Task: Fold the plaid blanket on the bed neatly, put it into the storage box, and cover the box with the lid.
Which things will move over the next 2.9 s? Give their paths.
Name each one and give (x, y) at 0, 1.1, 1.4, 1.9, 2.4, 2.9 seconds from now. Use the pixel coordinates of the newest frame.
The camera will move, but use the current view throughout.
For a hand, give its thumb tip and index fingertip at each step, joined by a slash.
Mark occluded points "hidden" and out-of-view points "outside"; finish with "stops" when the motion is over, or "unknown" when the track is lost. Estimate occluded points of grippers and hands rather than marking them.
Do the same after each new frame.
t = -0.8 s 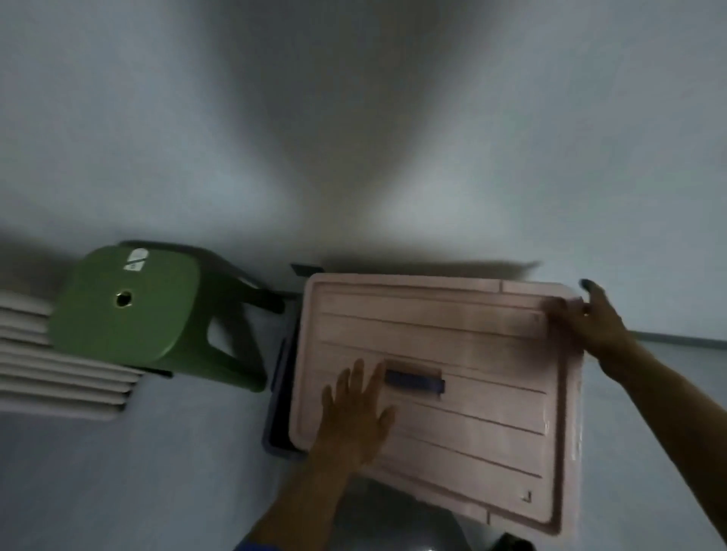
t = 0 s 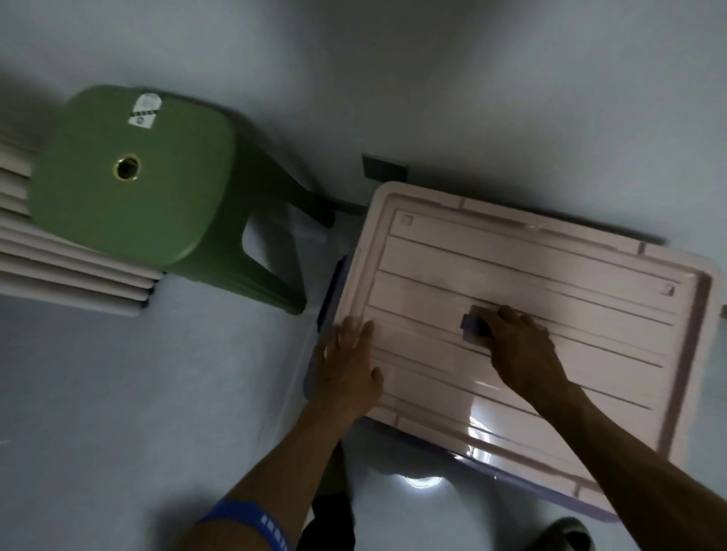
pink storage box lid: (513, 341) (466, 343) (463, 341) (467, 343) (479, 344) (495, 349)
left hand: (376, 362)/(365, 315) (337, 325)/(333, 308) (343, 305)/(312, 295) (333, 316)/(321, 300) (563, 431)/(585, 365) (562, 446)/(597, 376)
right hand: (495, 351)/(481, 323) (360, 364)/(344, 295) (362, 367)/(350, 289) (355, 359)/(351, 285) (598, 388)/(630, 355) (644, 398)/(645, 395)

